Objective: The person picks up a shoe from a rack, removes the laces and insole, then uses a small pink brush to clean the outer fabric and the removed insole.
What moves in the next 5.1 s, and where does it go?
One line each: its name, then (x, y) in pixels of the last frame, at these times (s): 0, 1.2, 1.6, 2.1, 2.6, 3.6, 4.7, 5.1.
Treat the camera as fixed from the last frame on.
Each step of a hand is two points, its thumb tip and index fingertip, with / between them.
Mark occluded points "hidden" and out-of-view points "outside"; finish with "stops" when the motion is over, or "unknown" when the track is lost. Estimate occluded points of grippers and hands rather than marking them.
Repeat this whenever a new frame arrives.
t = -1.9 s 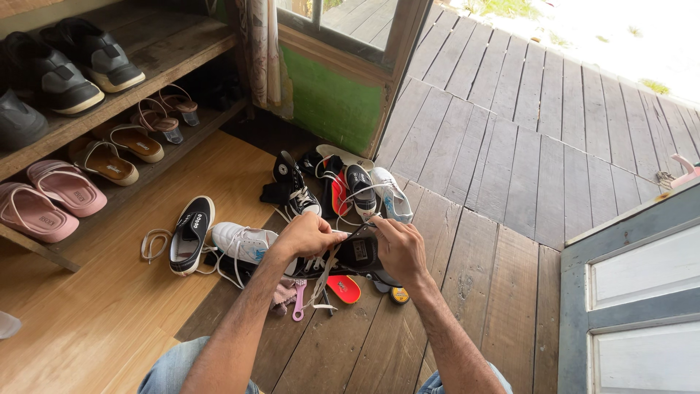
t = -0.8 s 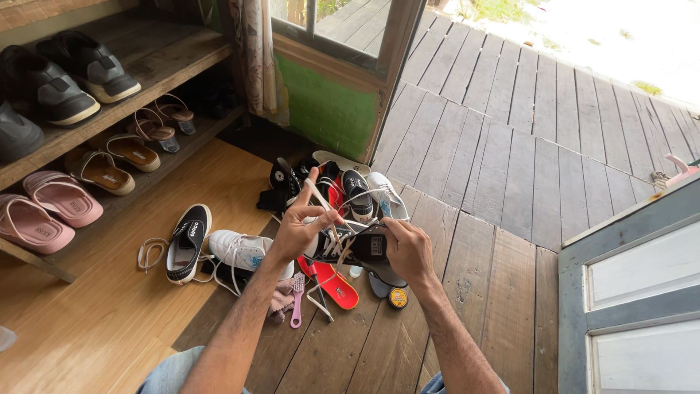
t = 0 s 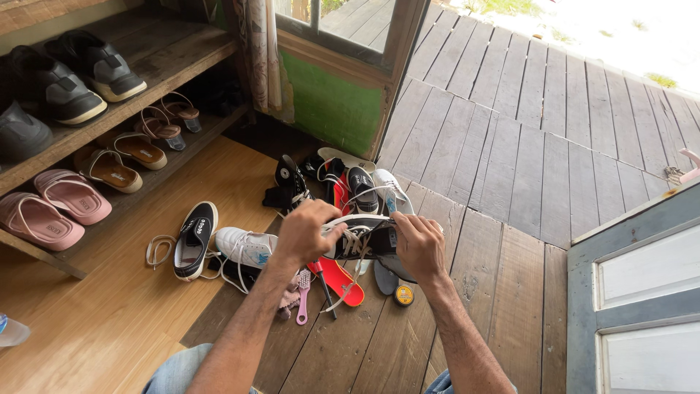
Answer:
black high-top sneaker: (361, 238) (352, 231) (351, 232) (333, 259) (326, 248) (310, 234) (351, 230) (356, 224)
white shoelace: (350, 241) (339, 231) (338, 230) (316, 252) (311, 234) (300, 229) (328, 246) (328, 244)
left hand: (346, 225)/(339, 217) (346, 250)/(341, 246) (331, 235)/(332, 233) (313, 225)/(315, 217) (307, 244)/(299, 246) (297, 232)/(296, 239) (307, 253)/(327, 245) (311, 258)/(315, 255)
right hand: (397, 222)/(394, 214) (387, 213)/(388, 204) (382, 215)/(383, 207) (349, 237)/(349, 228) (346, 224)/(348, 216) (345, 210)/(347, 203) (394, 200)/(395, 192) (398, 199)/(398, 191)

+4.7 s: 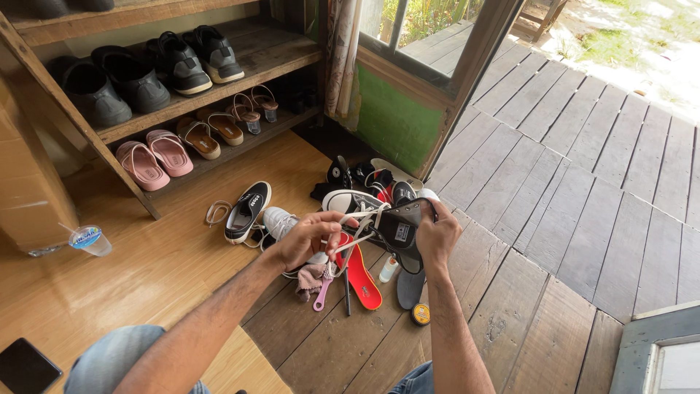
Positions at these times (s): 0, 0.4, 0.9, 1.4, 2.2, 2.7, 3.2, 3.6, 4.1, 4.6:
black high-top sneaker: (381, 221) (386, 216) (384, 202) (367, 193) (336, 204) (332, 214) (336, 215) (333, 219) (324, 223) (308, 212)
white shoelace: (355, 224) (356, 222) (345, 214) (346, 197) (323, 209) (325, 207) (329, 212) (339, 213) stops
left hand: (337, 226)/(356, 224) (339, 228)/(343, 231) (314, 234)/(314, 244) (352, 219)/(361, 221) (320, 213)/(356, 208) (342, 234)/(343, 217) (345, 242)/(337, 222) (336, 235)/(346, 228) (335, 237)/(341, 227) (324, 221)/(327, 211)
right hand: (425, 201)/(428, 196) (429, 201)/(431, 194) (431, 192)/(430, 188) (420, 189)/(420, 188) (382, 238)/(380, 239) (346, 233)/(352, 221) (342, 223)/(350, 224) (357, 216)/(356, 222) (357, 231)/(360, 236) (371, 238)/(382, 249)

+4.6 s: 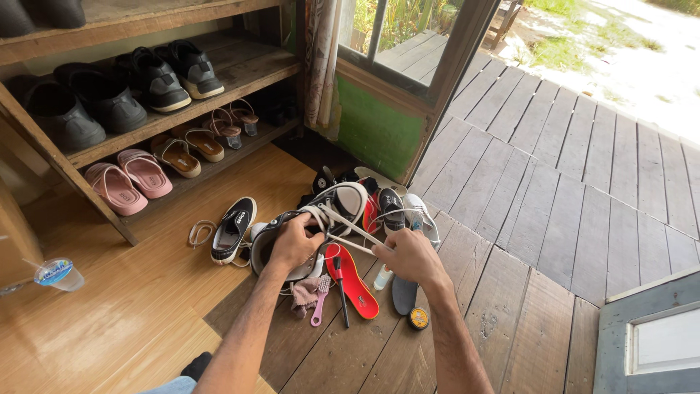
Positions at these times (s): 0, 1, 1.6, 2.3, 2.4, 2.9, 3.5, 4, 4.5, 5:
black high-top sneaker: (306, 227) (290, 229) (287, 230) (313, 232) (317, 233) (318, 240) (317, 243) (317, 253) (307, 245) (301, 235)
white shoelace: (345, 227) (340, 226) (342, 236) (346, 232) (342, 231) (332, 229) (328, 237) stops
left hand: (324, 234)/(325, 224) (312, 232)/(306, 235) (311, 243)/(299, 236) (338, 246)/(330, 238) (340, 247)/(332, 240) (343, 256)/(339, 243) (331, 249)/(341, 243) (334, 246)/(343, 254) (324, 238)/(326, 237) (320, 236)/(315, 230)
right hand: (375, 249)/(386, 258) (391, 233)/(390, 242) (391, 254)/(398, 256) (371, 255)/(374, 248) (360, 243)/(361, 237) (342, 237)/(342, 230) (343, 248)/(346, 246) (341, 243)/(346, 251) (335, 248)/(332, 250) (345, 233)/(337, 243)

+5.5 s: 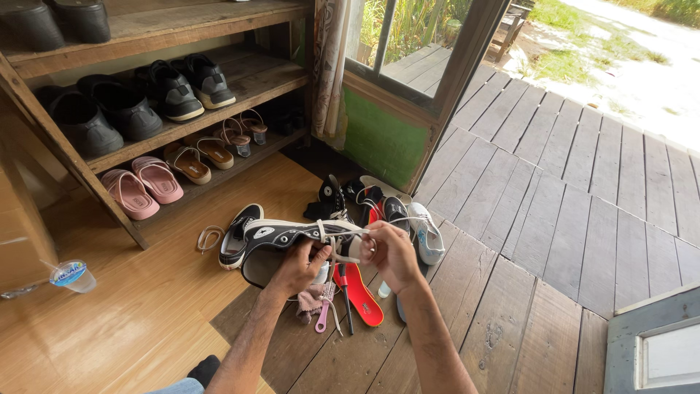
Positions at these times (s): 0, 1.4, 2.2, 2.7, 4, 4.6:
black high-top sneaker: (301, 241) (262, 233) (318, 236) (315, 238) (305, 239) (302, 245)
white shoelace: (337, 239) (316, 258) (334, 250) (335, 246) (325, 247) (323, 259)
left hand: (329, 248)/(329, 248) (281, 230)/(279, 223) (329, 236)/(339, 229) (327, 234)/(336, 229) (322, 240)/(322, 231) (310, 233)/(327, 239)
right hand: (373, 230)/(369, 236) (373, 260)/(368, 268) (342, 236)/(347, 224) (343, 236)/(345, 229) (334, 250)/(336, 249) (340, 256)/(338, 249)

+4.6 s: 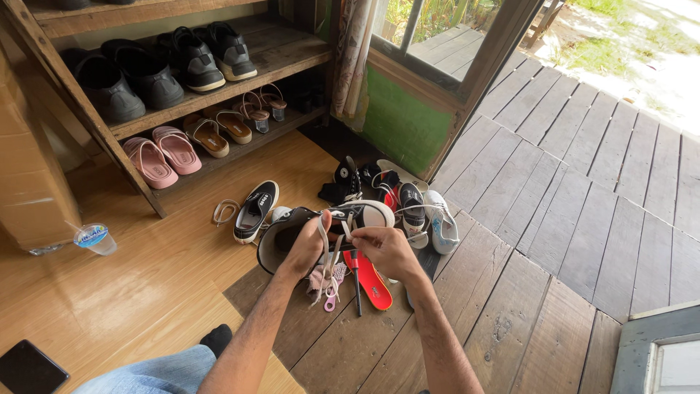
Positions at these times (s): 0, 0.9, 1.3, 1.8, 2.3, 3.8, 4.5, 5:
black high-top sneaker: (317, 228) (300, 224) (307, 225) (324, 236) (298, 221) (291, 222) (312, 230) (298, 232)
white shoelace: (337, 243) (325, 233) (330, 234) (348, 242) (327, 235) (326, 244) (334, 250) (336, 248)
left hand: (326, 216)/(342, 223) (303, 204)/(319, 216) (326, 221)/(327, 220) (347, 229)/(341, 225) (313, 214)/(317, 213) (303, 208)/(313, 212) (321, 222)/(331, 225) (319, 235)/(313, 221)
right hand: (355, 241)/(353, 234) (363, 268)/(355, 268) (344, 251)/(348, 237) (355, 233)/(359, 233) (355, 260)/(369, 261) (358, 259)/(361, 259) (333, 232)/(342, 226) (343, 230)/(343, 239)

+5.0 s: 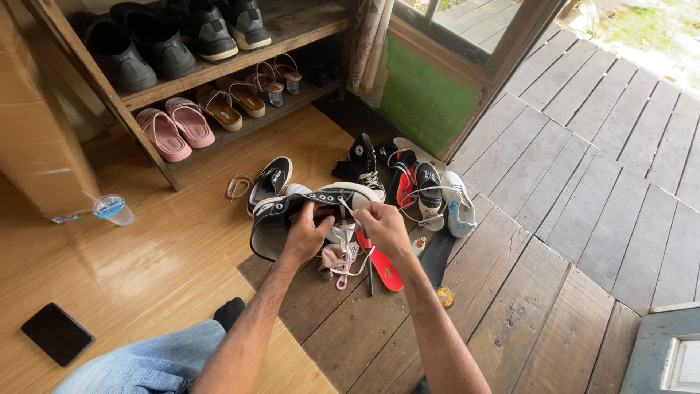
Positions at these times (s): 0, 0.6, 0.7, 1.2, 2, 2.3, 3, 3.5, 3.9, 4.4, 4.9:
black high-top sneaker: (312, 213) (291, 215) (290, 214) (271, 215) (239, 221) (251, 221) (282, 209) (264, 223) (271, 224) (300, 225) (313, 233)
white shoelace: (350, 232) (333, 237) (330, 232) (329, 227) (371, 200) (349, 212) (350, 217) (409, 180) (390, 210) (375, 238) (385, 231)
left hand: (333, 217)/(327, 203) (313, 207)/(309, 204) (302, 197)/(308, 202) (299, 202)/(295, 199) (279, 217)/(272, 220) (290, 214)/(286, 215) (327, 213)/(325, 215) (302, 225)/(297, 226) (302, 229)/(298, 227) (321, 225)/(318, 226) (328, 221)/(326, 225)
right hand: (358, 213)/(358, 223) (360, 224)/(359, 219) (361, 230)/(360, 222) (364, 222)/(375, 245) (470, 174)/(458, 188) (427, 173)/(415, 178) (355, 208)/(359, 203) (450, 168)/(443, 166) (394, 199)/(391, 199) (394, 239)/(396, 229) (344, 257)/(348, 212)

